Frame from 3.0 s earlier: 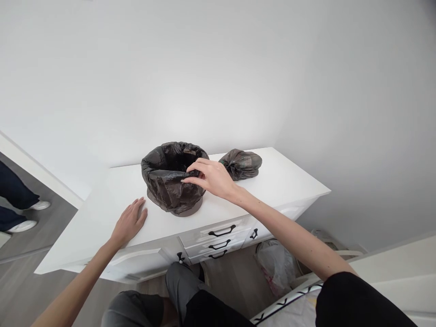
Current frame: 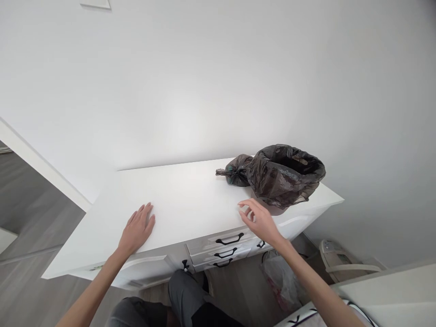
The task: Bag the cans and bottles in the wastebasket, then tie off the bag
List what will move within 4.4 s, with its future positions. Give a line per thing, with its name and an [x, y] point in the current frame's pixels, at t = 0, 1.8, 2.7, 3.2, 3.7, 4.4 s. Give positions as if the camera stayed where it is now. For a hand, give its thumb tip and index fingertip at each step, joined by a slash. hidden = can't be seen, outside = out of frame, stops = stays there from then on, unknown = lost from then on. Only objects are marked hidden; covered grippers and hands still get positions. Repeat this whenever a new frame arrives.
loose black plastic bag: [238, 171] hidden [191, 184] [189, 185] [192, 191] [189, 189]
left hand: [153, 217]/[152, 207] [152, 221]/[152, 210] [183, 193]/[185, 187] [150, 184]/[157, 185] [185, 205]/[182, 199] [197, 202]/[191, 199]

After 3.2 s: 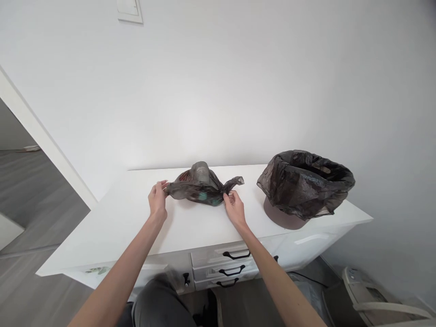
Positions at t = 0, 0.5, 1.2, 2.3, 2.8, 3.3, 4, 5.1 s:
loose black plastic bag: [200, 185] [203, 190] [200, 189] [198, 199] [197, 198] [199, 198] [205, 188] [201, 196]
clear bottle with teal cap: hidden [207, 204] hidden [89, 189] [112, 188] stops
left hand: [160, 181]/[167, 183] [194, 206]/[191, 200] [207, 204]/[200, 201] [74, 171]/[66, 171] [113, 168]/[103, 176] [177, 227]/[179, 219] [204, 197]/[213, 192] [96, 190]/[102, 183]
right hand: [225, 194]/[226, 198] [224, 199]/[229, 196] [226, 204]/[231, 200] [225, 209]/[228, 205] [225, 209]/[227, 205] [225, 208]/[227, 205] [232, 200]/[233, 195] [234, 201]/[231, 201]

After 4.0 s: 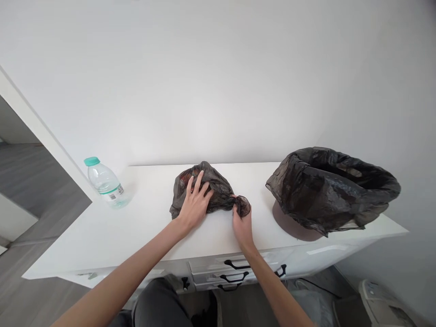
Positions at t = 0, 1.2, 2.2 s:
loose black plastic bag: [206, 189] [200, 197] [205, 194]
clear bottle with teal cap: hidden [92, 211] [65, 209]
left hand: [204, 199]/[214, 193] [61, 196]/[74, 185] [172, 217]/[179, 205]

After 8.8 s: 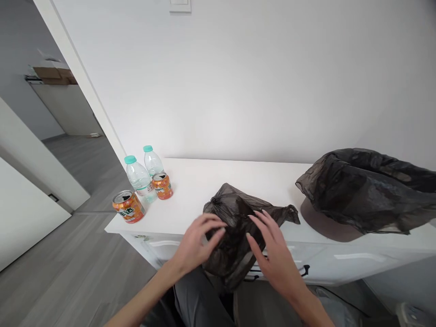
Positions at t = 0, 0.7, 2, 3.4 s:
loose black plastic bag: [237, 229] [231, 221] [236, 209] [237, 205]
left hand: [221, 233]/[224, 228] [195, 207]/[195, 195] [197, 206]/[194, 211] [236, 234]/[246, 215]
right hand: [255, 239]/[256, 216] [249, 222]/[248, 204] [222, 273]/[201, 257] unknown

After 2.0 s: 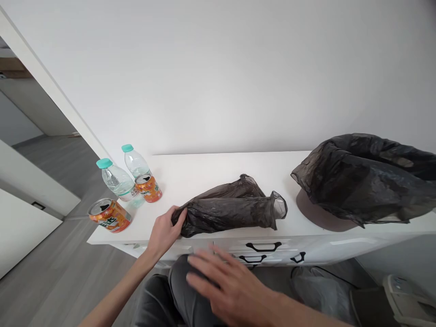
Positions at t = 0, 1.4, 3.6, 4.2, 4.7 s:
loose black plastic bag: [228, 210] [228, 208] [247, 188] [273, 168] [279, 166]
left hand: [185, 211]/[184, 215] [228, 241]/[239, 219] [196, 205]/[196, 193] [200, 203]/[200, 192] [202, 202]/[200, 191]

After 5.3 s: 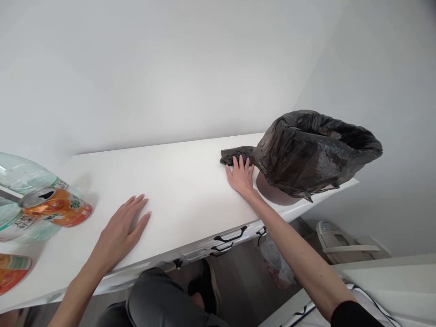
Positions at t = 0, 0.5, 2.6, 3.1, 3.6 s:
loose black plastic bag: [237, 155] [251, 164] stops
clear bottle with teal cap: [29, 177] [29, 177] [29, 177] [26, 178] [148, 107]
left hand: [149, 217]/[148, 201] [147, 219]/[147, 202] outside outside unknown

